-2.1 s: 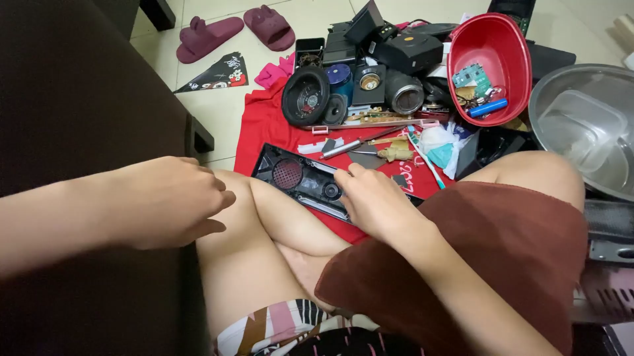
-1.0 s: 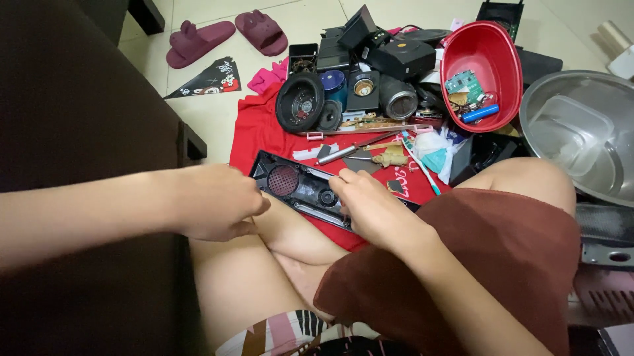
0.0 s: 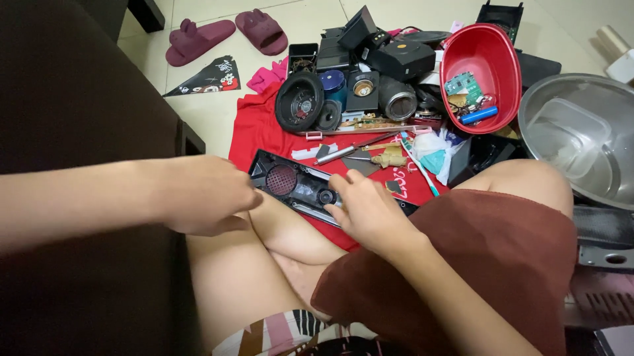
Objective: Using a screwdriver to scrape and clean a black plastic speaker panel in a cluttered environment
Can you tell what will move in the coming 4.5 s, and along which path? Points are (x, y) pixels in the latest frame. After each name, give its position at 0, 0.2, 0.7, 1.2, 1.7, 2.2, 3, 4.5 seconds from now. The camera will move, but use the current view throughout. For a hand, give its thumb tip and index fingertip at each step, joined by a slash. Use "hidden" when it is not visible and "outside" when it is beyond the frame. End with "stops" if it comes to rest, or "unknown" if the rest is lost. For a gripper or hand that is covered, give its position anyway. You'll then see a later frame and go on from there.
left hand: (239, 224)/(234, 204) (206, 216)/(197, 196) (256, 234)/(253, 221) (202, 186)/(190, 178) (237, 216)/(229, 203) (253, 213)/(247, 201) (255, 226)/(251, 212) (241, 211)/(229, 197)
right hand: (332, 209)/(336, 188) (346, 195)/(353, 180) (338, 206)/(342, 183) (339, 204)/(340, 183) (338, 205)/(338, 183) (335, 210)/(331, 186) (332, 212)/(325, 187) (329, 216)/(324, 194)

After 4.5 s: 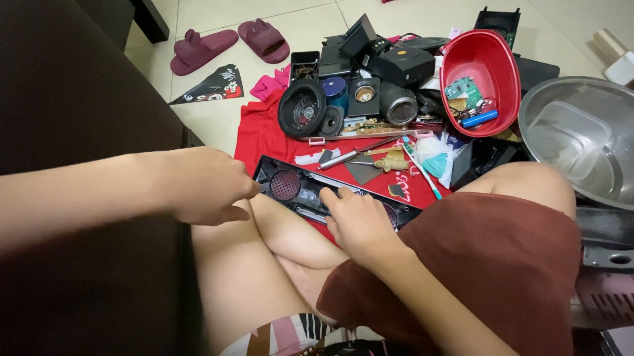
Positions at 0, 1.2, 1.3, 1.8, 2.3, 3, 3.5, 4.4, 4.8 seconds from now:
yellow and red screwdriver: hidden hidden hidden (346, 215) (333, 214) (332, 214) (330, 214) (335, 199) (327, 212)
left hand: (245, 213)/(234, 199) (255, 201)/(247, 185) (275, 204)/(267, 191) (323, 221)/(326, 206) (341, 224)/(333, 224) (344, 225)/(335, 219) (344, 216)/(340, 218) (336, 211)/(331, 215) (342, 213)/(334, 221)
right hand: (332, 218)/(327, 197) (338, 222)/(323, 202) (341, 220)/(322, 203) (331, 212)/(349, 206) (326, 215)/(342, 206) (334, 227)/(327, 214) (323, 214)/(338, 208) (317, 201)/(342, 197) (327, 220)/(326, 200)

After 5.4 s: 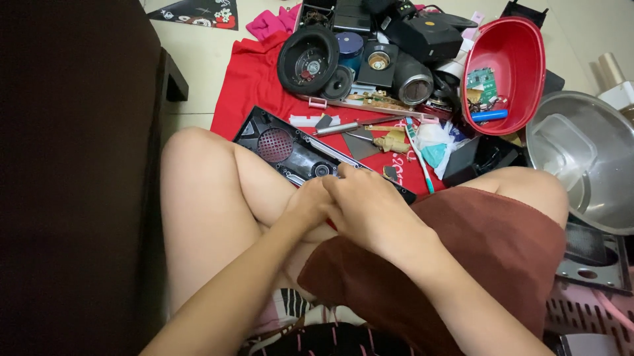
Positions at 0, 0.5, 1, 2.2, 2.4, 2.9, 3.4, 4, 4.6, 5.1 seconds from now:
yellow and red screwdriver: (351, 195) (358, 195) hidden hidden (346, 188) (350, 190) (347, 196) (338, 196) (342, 194) (344, 192)
left hand: (345, 192)/(339, 195) (338, 202)/(330, 199) (341, 199)/(331, 196) (340, 197)/(331, 196) (338, 194)/(334, 197) (337, 203)/(332, 204) (339, 209)/(330, 202) (335, 201)/(331, 196) (338, 209)/(333, 203) (333, 201)/(331, 201)
right hand: (333, 204)/(337, 198) (340, 184)/(370, 195) (352, 204)/(346, 196) (336, 208)/(336, 206) (328, 193)/(343, 187) (340, 196)/(346, 177) (366, 209)/(341, 195) (298, 187)/(339, 213) (348, 189)/(371, 185) (346, 204)/(342, 190)

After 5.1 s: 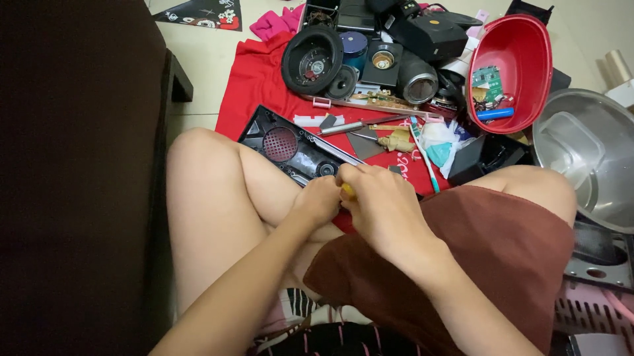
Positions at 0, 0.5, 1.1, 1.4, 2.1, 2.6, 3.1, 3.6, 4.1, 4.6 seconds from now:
yellow and red screwdriver: (348, 191) (354, 186) (350, 192) (408, 170) (396, 192) (396, 194) (395, 196) stops
left hand: (336, 200)/(334, 200) (336, 205)/(335, 201) (344, 210)/(339, 199) (321, 199)/(321, 196) (275, 141)/(279, 139) (264, 131)/(258, 121) (271, 138)/(265, 130) (268, 135)/(270, 133) (271, 146)/(278, 142) (242, 136)/(230, 127)
right hand: (349, 203)/(345, 188) (345, 203)/(333, 180) (342, 207)/(331, 188) (400, 167)/(411, 147) (403, 176)/(410, 172) (405, 180)/(412, 176) (401, 186)/(409, 178) (398, 185)/(407, 179) stops

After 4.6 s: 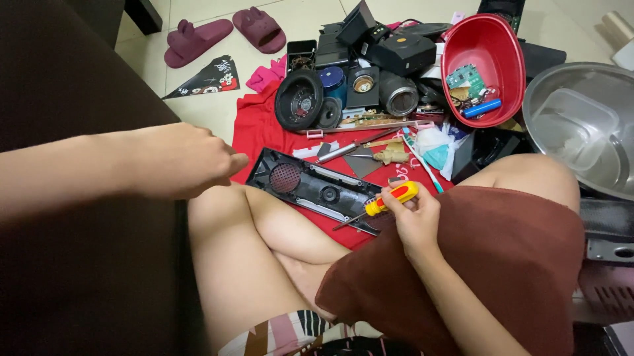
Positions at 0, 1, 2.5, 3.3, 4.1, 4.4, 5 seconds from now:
left hand: (224, 176)/(214, 171) (228, 175)/(216, 167) (237, 190)/(224, 180) (236, 192)/(229, 181) (224, 186)/(218, 175) (223, 186)/(212, 175) (235, 201)/(228, 187)

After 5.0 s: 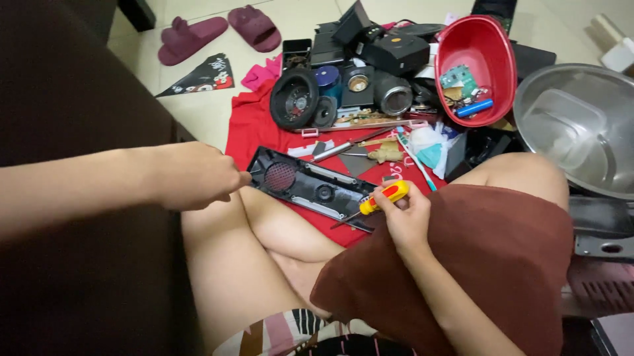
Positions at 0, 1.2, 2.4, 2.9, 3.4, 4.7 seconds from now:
left hand: (228, 200)/(221, 186) (230, 166)/(219, 155) (250, 193)/(253, 184) (242, 192)/(239, 183) (199, 198)/(195, 182) (387, 126)/(382, 125)

